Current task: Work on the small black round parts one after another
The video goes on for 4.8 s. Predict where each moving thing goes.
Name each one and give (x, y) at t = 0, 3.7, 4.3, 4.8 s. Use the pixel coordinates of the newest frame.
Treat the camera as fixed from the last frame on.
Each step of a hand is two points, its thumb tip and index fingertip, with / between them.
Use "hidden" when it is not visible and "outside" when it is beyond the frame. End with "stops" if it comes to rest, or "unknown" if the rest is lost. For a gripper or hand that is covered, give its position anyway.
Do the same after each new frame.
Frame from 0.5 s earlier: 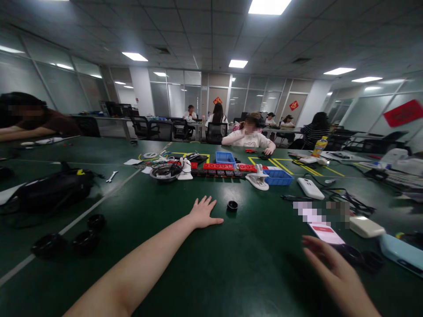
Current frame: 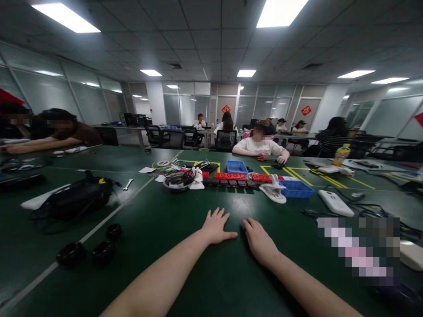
small black round ring part: (244, 226) hidden hidden (388, 292)
small black round ring part: (104, 252) hidden hidden (222, 228)

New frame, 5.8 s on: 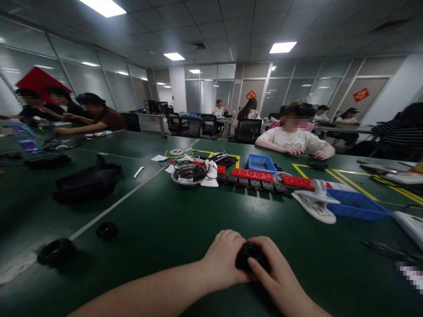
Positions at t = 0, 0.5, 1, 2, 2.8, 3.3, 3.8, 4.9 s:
small black round ring part: (250, 256) (250, 271) (252, 276) (252, 261) (258, 259) (256, 257) (252, 270) (260, 261)
left hand: (254, 276)/(247, 250) (251, 295)/(258, 266) (253, 307)/(262, 270) (255, 274)/(252, 251) (267, 280)/(251, 251) (261, 270)/(251, 253) (254, 276)/(256, 254) (261, 276)/(253, 256)
right hand: (249, 256)/(246, 245) (265, 274)/(244, 265) (255, 295)/(241, 285) (268, 275)/(250, 260) (258, 257)/(263, 239) (261, 261)/(255, 244) (254, 285)/(250, 281) (257, 265)/(258, 253)

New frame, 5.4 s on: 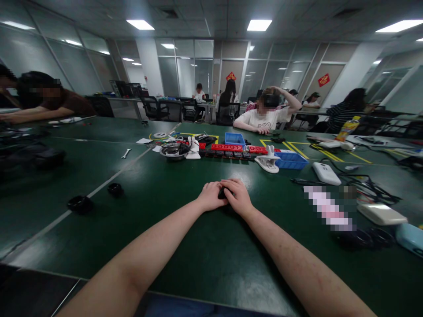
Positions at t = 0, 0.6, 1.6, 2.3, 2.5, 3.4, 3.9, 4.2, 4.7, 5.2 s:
right hand: (226, 189)/(219, 185) (223, 187)/(225, 182) (220, 194)/(219, 190) (223, 188)/(227, 186) (225, 189)/(224, 185) (225, 186)/(229, 181) (226, 189)/(223, 187) (230, 192)/(220, 190) (224, 188)/(226, 182) (224, 187)/(227, 187)

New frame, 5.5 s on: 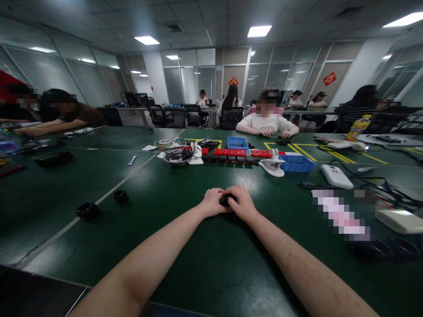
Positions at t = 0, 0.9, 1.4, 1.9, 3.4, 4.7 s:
right hand: (230, 197)/(224, 196) (225, 194)/(230, 193) (229, 196)/(223, 195) (225, 195)/(227, 185) (227, 195)/(225, 189) (230, 199)/(222, 198)

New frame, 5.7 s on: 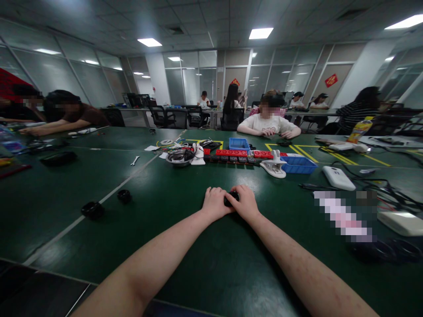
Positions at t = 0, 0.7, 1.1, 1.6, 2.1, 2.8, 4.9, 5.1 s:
right hand: (227, 194)/(231, 194) (230, 200)/(223, 198) (227, 194)/(229, 189) (230, 198)/(226, 197) (228, 197)/(225, 192) (228, 198)/(227, 196) (227, 198)/(226, 195) (226, 196)/(229, 194)

